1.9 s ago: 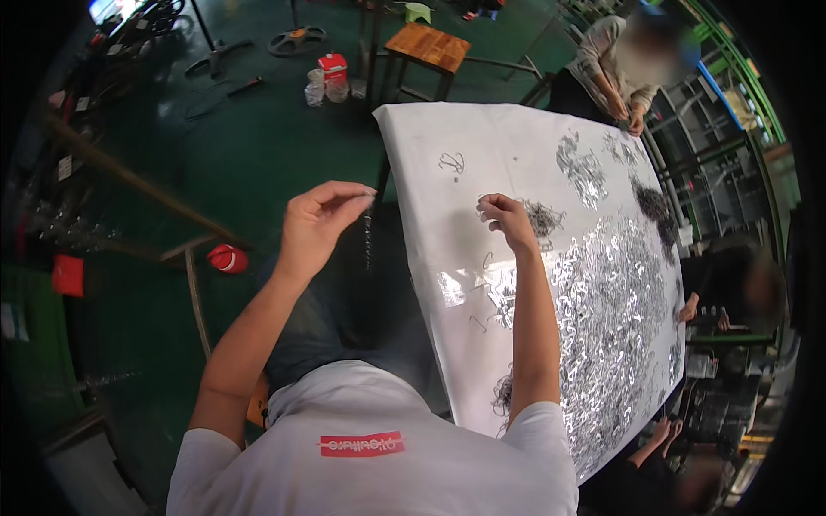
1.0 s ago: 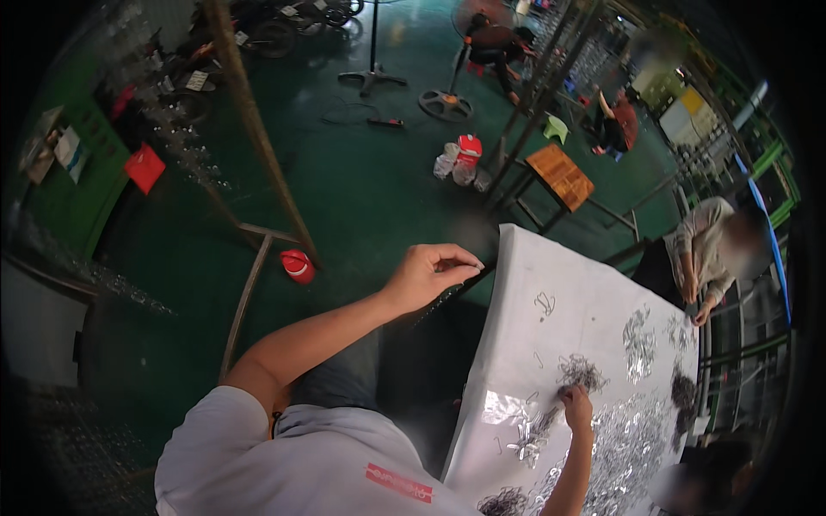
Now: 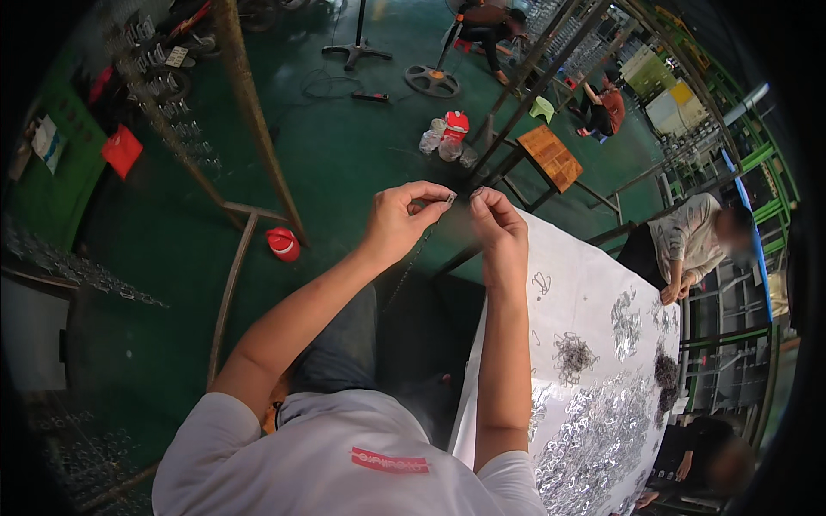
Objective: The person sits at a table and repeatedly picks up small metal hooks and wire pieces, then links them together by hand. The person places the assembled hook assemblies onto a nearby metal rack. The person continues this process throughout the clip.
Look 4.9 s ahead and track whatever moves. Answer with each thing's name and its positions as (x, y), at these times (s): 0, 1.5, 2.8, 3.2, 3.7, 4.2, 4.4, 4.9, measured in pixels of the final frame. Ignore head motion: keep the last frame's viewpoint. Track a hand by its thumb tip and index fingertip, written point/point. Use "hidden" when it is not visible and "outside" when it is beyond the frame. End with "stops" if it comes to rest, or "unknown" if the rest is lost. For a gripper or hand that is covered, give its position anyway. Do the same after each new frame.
long chain of metal hooks: (416, 255) (264, 110) (68, 149) (63, 177) (67, 189) stops
dark wire hook: (470, 197) (173, 72) hidden hidden hidden hidden hidden hidden
left hand: (444, 205)/(448, 193) (283, 379)/(276, 371) (294, 373)/(294, 367) stops
right hand: (476, 198)/(472, 196) (177, 67)/(179, 69) unknown

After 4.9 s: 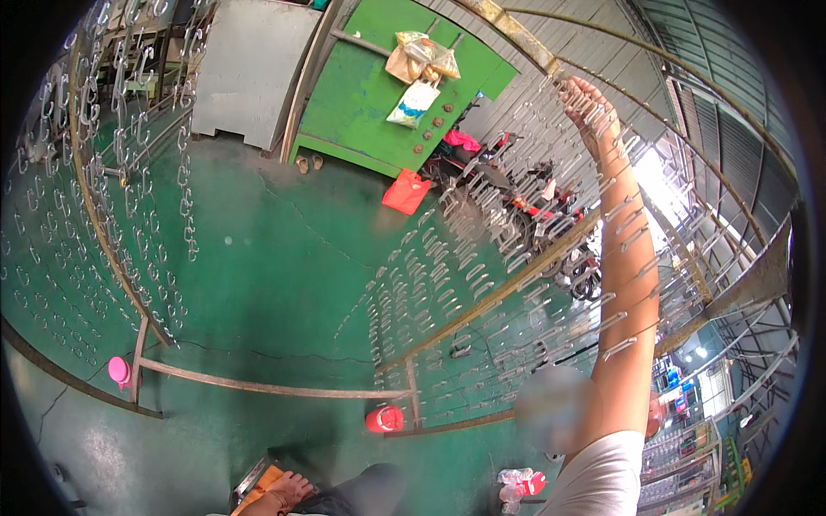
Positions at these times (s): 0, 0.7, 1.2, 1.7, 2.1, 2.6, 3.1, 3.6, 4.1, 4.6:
long chain of metal hooks: (432, 214) (384, 258) (404, 244) (395, 253) (396, 252) (393, 251) (392, 251) hidden hidden hidden
short chain of metal hooks: hidden hidden hidden hidden hidden (346, 315) (332, 321) (358, 403) outside outside
left hand: (308, 493)/(308, 489) (326, 341)/(325, 337) (363, 299)/(362, 290) (357, 303)/(359, 295) (362, 294)/(366, 288) (361, 297)/(358, 292) (349, 299)/(346, 295) (369, 385)/(373, 379) outside outside
right hand: (575, 86)/(573, 79) (597, 419)/(599, 414) outside outside outside outside outside outside outside outside

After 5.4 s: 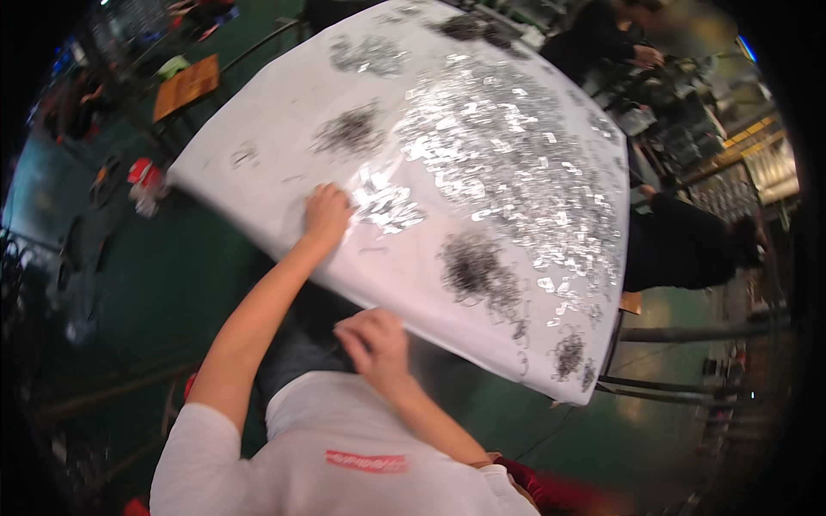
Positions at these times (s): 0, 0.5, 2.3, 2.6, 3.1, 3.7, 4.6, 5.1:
short chain of metal hooks: (338, 332) (329, 319) (310, 308) (322, 304) (330, 307) (340, 316) (339, 287) (335, 296)
thin dark wire hook: (373, 249) (373, 249) (373, 249) (373, 249) (373, 249) (373, 249) (373, 249) (405, 252)
dark wire hook: (294, 178) (294, 178) (308, 231) (311, 295) (332, 303) hidden hidden hidden
flat silver hook: (351, 206) (329, 269) hidden hidden hidden hidden hidden hidden
flat silver hook: hidden hidden hidden hidden hidden (366, 214) (339, 286) hidden
left hand: (349, 207)/(347, 202) (326, 275)/(327, 268) (310, 316)/(307, 308) (315, 310)/(311, 302) (322, 275)/(321, 262) (365, 220)/(363, 218) (332, 293)/(333, 284) (329, 303)/(329, 293)
right hand: (341, 333)/(346, 326) (335, 321)/(336, 317) (325, 233)/(329, 223) (326, 295)/(335, 278) (342, 309)/(357, 298) (348, 316)/(359, 308) (359, 292)/(365, 284) (409, 259)/(416, 257)

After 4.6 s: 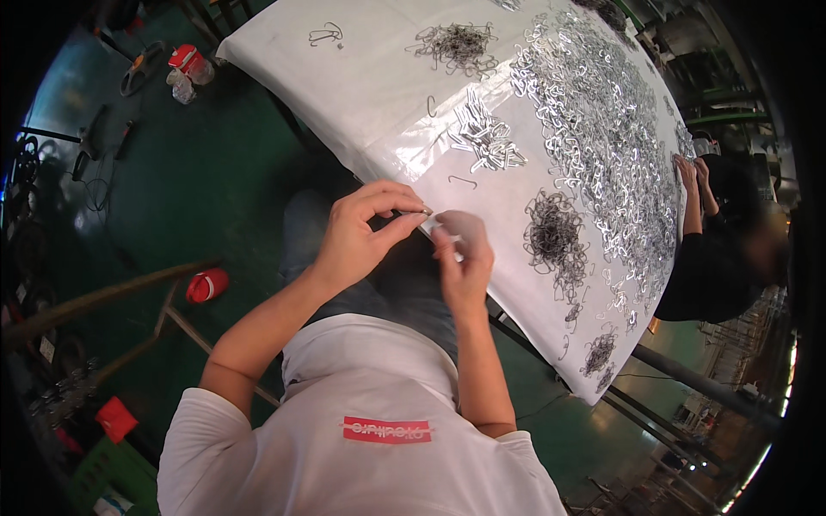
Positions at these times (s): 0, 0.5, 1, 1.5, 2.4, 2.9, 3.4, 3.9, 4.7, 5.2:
short chain of metal hooks: (427, 214) (415, 223) (426, 228) (410, 210) (418, 210) (398, 203) (399, 206) (391, 210) (396, 213) (390, 219)
thin dark wire hook: (462, 181) (489, 193) (510, 219) (513, 218) (504, 207) (492, 207) stops
left hand: (416, 220)/(421, 209) (405, 229)/(409, 218) (412, 233)/(420, 223) (414, 220)/(413, 211) (414, 217)/(416, 207) (391, 214)/(394, 201) (392, 215)/(397, 203) (384, 219)/(387, 206) (390, 224)/(392, 210) (384, 227)/(388, 214)
right hand: (439, 225)/(448, 217) (491, 202)/(498, 203) (512, 230)/(519, 222) (526, 241)/(520, 221) (514, 229)/(519, 209) (499, 204)/(509, 195) (444, 117)/(452, 118) (417, 35)/(435, 25) (455, 38)/(454, 24) (409, 122)/(408, 97)

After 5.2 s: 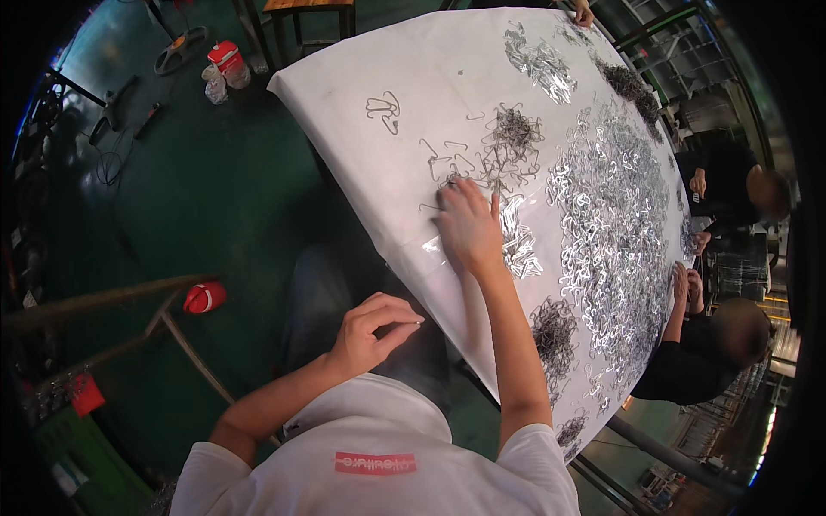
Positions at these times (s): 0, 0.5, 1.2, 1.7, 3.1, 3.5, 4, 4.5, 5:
short chain of metal hooks: (418, 322) (419, 320) (437, 347) (446, 346) (435, 325) (428, 330) (425, 327) (453, 348) (449, 353)
dark wire hook: hidden (435, 215) (442, 347) (455, 350) hidden hidden hidden hidden hidden
dark wire hook: hidden hidden hidden hidden hidden (464, 140) (464, 212) (463, 347) (461, 354)
left hand: (411, 327)/(417, 319) (413, 323)/(419, 317) (427, 347)/(436, 341) (434, 330)/(443, 315) (428, 330)/(435, 320) (417, 334)/(424, 325) (416, 330)/(424, 324) (443, 347)/(452, 339) (467, 265)/(474, 254)
right hand: (444, 215)/(449, 190) (442, 217)/(448, 217) (448, 351)/(450, 349) (454, 351)/(459, 350) (425, 336)/(435, 328) (462, 144)/(460, 138) (465, 218)/(474, 213) (469, 350)/(485, 342) (462, 358)/(482, 362)

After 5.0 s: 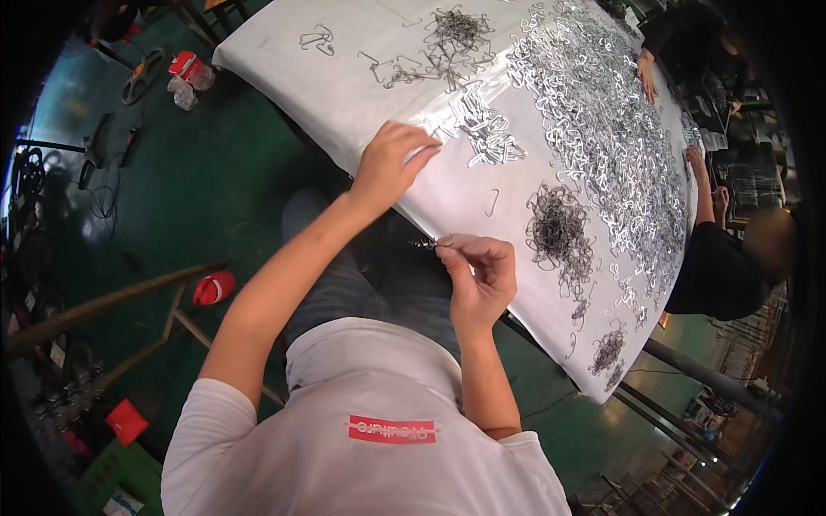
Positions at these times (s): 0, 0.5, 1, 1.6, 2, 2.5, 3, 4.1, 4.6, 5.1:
short chain of metal hooks: (425, 244) (420, 241) (424, 220) (412, 219) (412, 227) (436, 233) (440, 232) (448, 216) (407, 206) (399, 213)
flat silver hook: hidden (446, 144) (429, 211) hidden hidden hidden hidden hidden hidden hidden
dark wire hook: hidden hidden hidden (421, 61) (423, 71) (456, 226) (461, 228) hidden hidden hidden
dark wire hook: hidden hidden hidden hidden hidden hidden hidden hidden (390, 61) (420, 104)
left hand: (431, 153)/(436, 140) (441, 153)/(443, 142) (422, 217)/(425, 203) (403, 226)/(406, 214) (408, 231)/(410, 221) (426, 236)/(430, 223) (432, 189)/(436, 176) (439, 214)/(445, 202) (399, 216)/(400, 201) (397, 218)/(396, 205)
right hand: (443, 249)/(467, 248) (430, 246)/(445, 240) (424, 229)/(441, 226) (420, 61)/(423, 59) (424, 76)/(432, 72) (458, 234)/(478, 223) (459, 239)/(490, 240) (439, 228)/(457, 223) (390, 61)/(394, 61) (422, 109)/(428, 105)

